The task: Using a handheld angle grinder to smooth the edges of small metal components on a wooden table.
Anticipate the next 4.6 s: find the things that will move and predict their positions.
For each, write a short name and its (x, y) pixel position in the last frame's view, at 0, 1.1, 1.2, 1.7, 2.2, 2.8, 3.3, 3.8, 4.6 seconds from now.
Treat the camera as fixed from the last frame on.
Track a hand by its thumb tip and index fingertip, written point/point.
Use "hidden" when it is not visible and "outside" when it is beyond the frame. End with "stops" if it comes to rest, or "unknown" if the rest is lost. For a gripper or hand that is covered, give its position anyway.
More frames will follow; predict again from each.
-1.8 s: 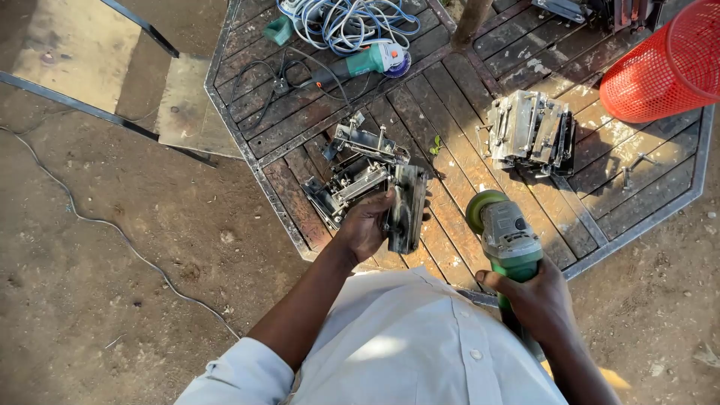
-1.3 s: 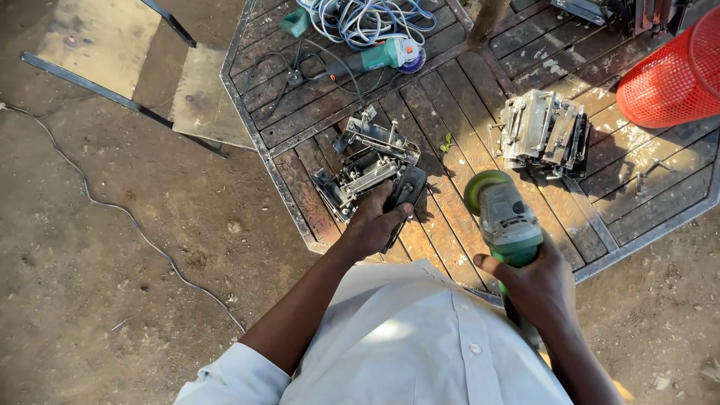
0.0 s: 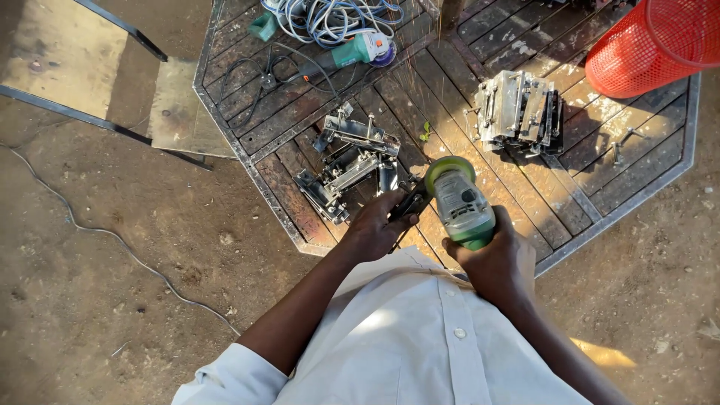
green and grey angle grinder with yellow-green disc: (465, 210) (464, 204) (472, 197) (483, 190) (486, 192) (479, 201) (472, 200) (474, 195) (461, 210)
metal bracket with bolts: (408, 204) (424, 160) (420, 160) (431, 147) (421, 131) (420, 141) (424, 162) (419, 163) (409, 148)
left hand: (415, 217)/(414, 210) (369, 141)/(403, 143) (360, 135)/(403, 141) (372, 121)/(425, 127) (353, 104)/(393, 112) (360, 106)/(414, 124) (359, 118)/(427, 144) (364, 120)/(425, 147) (344, 115)/(393, 125)
right hand: (447, 243)/(481, 227) (448, 236)/(478, 219) (452, 234)/(484, 215) (453, 231)/(464, 212) (462, 233)/(482, 208) (457, 240)/(477, 212) (447, 238)/(479, 213) (454, 234)/(483, 212) (450, 243)/(472, 220)

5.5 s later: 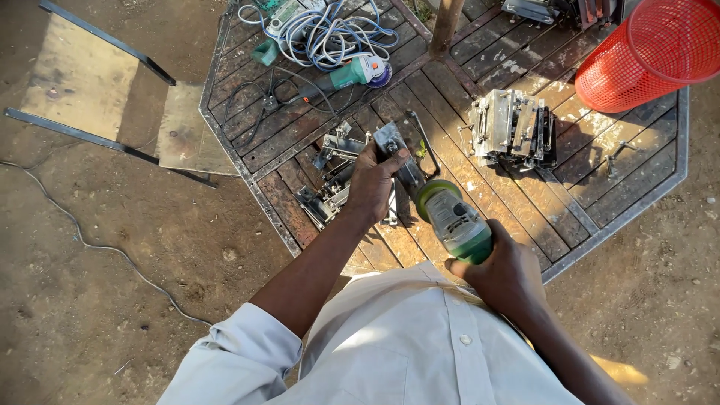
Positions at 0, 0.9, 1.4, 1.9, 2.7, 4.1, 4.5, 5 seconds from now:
green and grey angle grinder with yellow-green disc: (462, 228) (484, 238) (474, 231) (472, 232) (475, 228) (462, 253) (477, 236) (478, 225)
metal bracket with bolts: (399, 156) (377, 159) (411, 192) (414, 207) (409, 210) (412, 178) (413, 175) (419, 165)
left hand: (413, 145)/(402, 144) (346, 132)/(374, 134) (389, 160)/(414, 164) (405, 173)/(421, 182) (406, 173)/(418, 187) (397, 149)/(401, 158) (404, 136)/(413, 148) (401, 139)/(422, 141)
right hand: (452, 264)/(476, 241) (461, 277)/(489, 251) (454, 272)/(483, 244) (455, 273)/(481, 240) (456, 270)/(487, 242) (453, 294)/(474, 256) (458, 279)/(478, 235) (460, 274)/(472, 241)

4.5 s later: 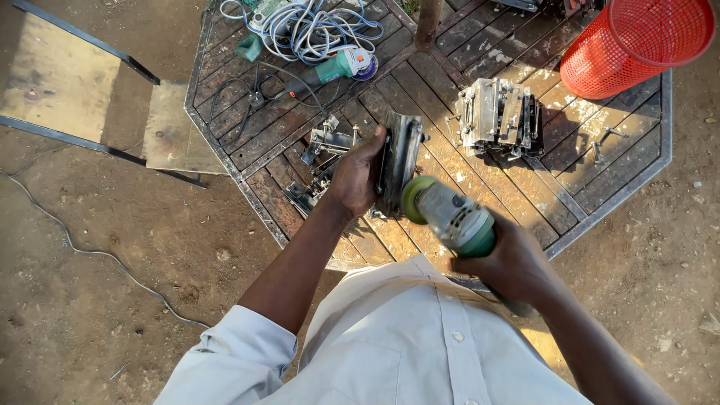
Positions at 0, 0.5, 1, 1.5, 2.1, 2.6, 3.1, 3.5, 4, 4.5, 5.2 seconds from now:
green and grey angle grinder with yellow-green disc: (465, 224) (465, 212) (464, 230) (458, 219) (466, 222) (461, 226) (463, 222) (466, 214) (462, 209) (462, 220) (488, 187)
metal bracket with bolts: (398, 164) (405, 154) (389, 152) (405, 174) (387, 135) (390, 132) (392, 129) (385, 140) (402, 159) (390, 149) (407, 185)
left hand: (388, 124)/(398, 137) (386, 128)/(407, 130) (363, 129)/(382, 125) (384, 143)/(406, 145) (355, 120)/(375, 113) (348, 123)/(365, 106) (353, 118)/(367, 103) (361, 108)/(379, 104) (385, 125)/(397, 128) (374, 114)/(386, 117) (404, 147)/(414, 158)
right hand: (446, 267)/(466, 223) (447, 261)/(460, 229) (447, 270)/(474, 233) (447, 262)/(471, 227) (445, 262)/(465, 233) (441, 270)/(454, 246) (441, 269)/(451, 240) (447, 257)/(473, 216) (447, 247)/(475, 212) (444, 257)/(472, 221) (459, 221)/(492, 198)

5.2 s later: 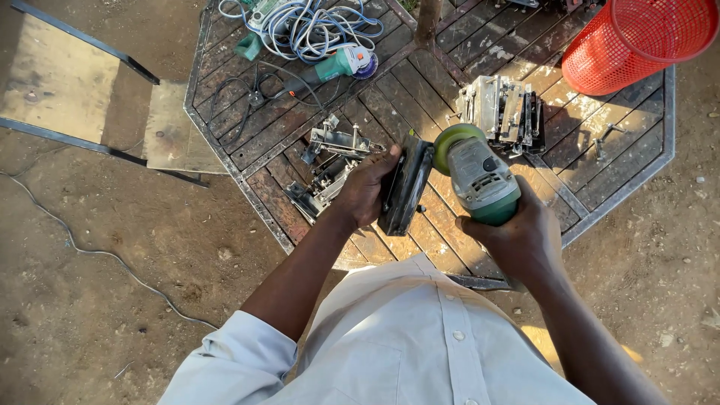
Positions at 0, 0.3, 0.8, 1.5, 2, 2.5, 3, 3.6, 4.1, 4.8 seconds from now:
green and grey angle grinder with yellow-green disc: (488, 187) (488, 189) (496, 204) (477, 205) (472, 207) (485, 205) (486, 192) (494, 207) (505, 209) (504, 211)
metal bracket with bolts: (406, 186) (405, 207) (388, 192) (429, 139) (428, 142) (413, 168) (419, 174) (417, 160) (425, 173) (428, 161)
left hand: (403, 147)/(413, 158) (415, 166)/(418, 182) (381, 154)/(386, 162) (408, 151)/(418, 140) (409, 157)/(417, 148) (406, 149)/(416, 147) (420, 188)/(420, 178) (410, 195)/(410, 181) (409, 199)/(415, 189) (415, 180)/(421, 168)
right hand: (459, 221)/(492, 198) (464, 225)/(500, 186) (470, 241)/(491, 224) (461, 252)/(460, 223) (456, 254)/(456, 229) (456, 243)/(465, 220) (453, 231)/(484, 209) (466, 246)/(480, 231) (476, 245)/(482, 233) (478, 254)/(479, 228)

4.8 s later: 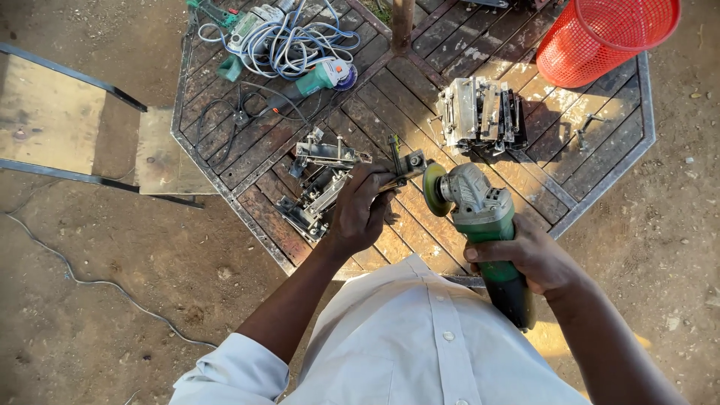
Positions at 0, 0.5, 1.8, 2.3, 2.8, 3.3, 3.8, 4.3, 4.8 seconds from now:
green and grey angle grinder with yellow-green disc: (484, 211) (466, 203) (444, 242) (465, 233) (463, 243) (467, 245) (467, 237) (479, 245) (527, 243)
metal bracket with bolts: (403, 169) (388, 178) (371, 158) (370, 166) (362, 167) (353, 173) (354, 177) (369, 166) (399, 160)
left hand: (392, 188)/(397, 176) (383, 188)/(385, 179) (351, 152)/(348, 159) (349, 164)/(361, 155) (323, 148)/(357, 146) (306, 142)/(343, 136) (324, 160)/(348, 136) (347, 135)/(361, 148) (413, 150)/(381, 152)
right hand: (462, 255)/(462, 230) (447, 243)/(473, 210) (441, 282)/(458, 245) (436, 272)/(448, 249) (444, 291)/(451, 263) (448, 292)/(454, 264) (448, 291)/(450, 258) (458, 290)/(463, 258) (508, 283)/(511, 251)

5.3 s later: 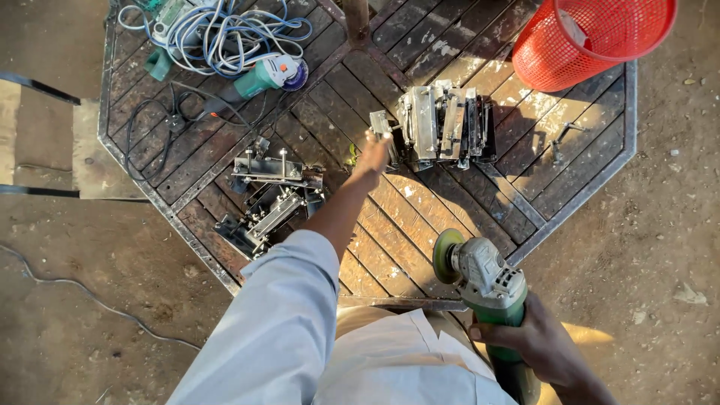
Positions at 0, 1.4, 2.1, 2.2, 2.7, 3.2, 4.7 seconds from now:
green and grey angle grinder with yellow-green disc: (495, 289) (367, 293) (324, 304) (326, 309) (351, 317) (355, 321) (359, 311)
dark metal bracket with bolts: (271, 171) (218, 200) (233, 266) (239, 271) (277, 312) (282, 336) (277, 325)
left hand: (389, 136)/(366, 130) (209, 198)/(222, 202) (199, 241)/(242, 243) (211, 247)/(246, 249) (266, 281)/(284, 284) (288, 300)/(302, 308) (283, 292)/(294, 295)
right hand: (473, 334)/(475, 299) (346, 333)/(349, 318) (295, 349)/(328, 319) (296, 352)/(334, 322) (325, 363)/(362, 333) (341, 367)/(367, 331) (343, 354)/(371, 322)

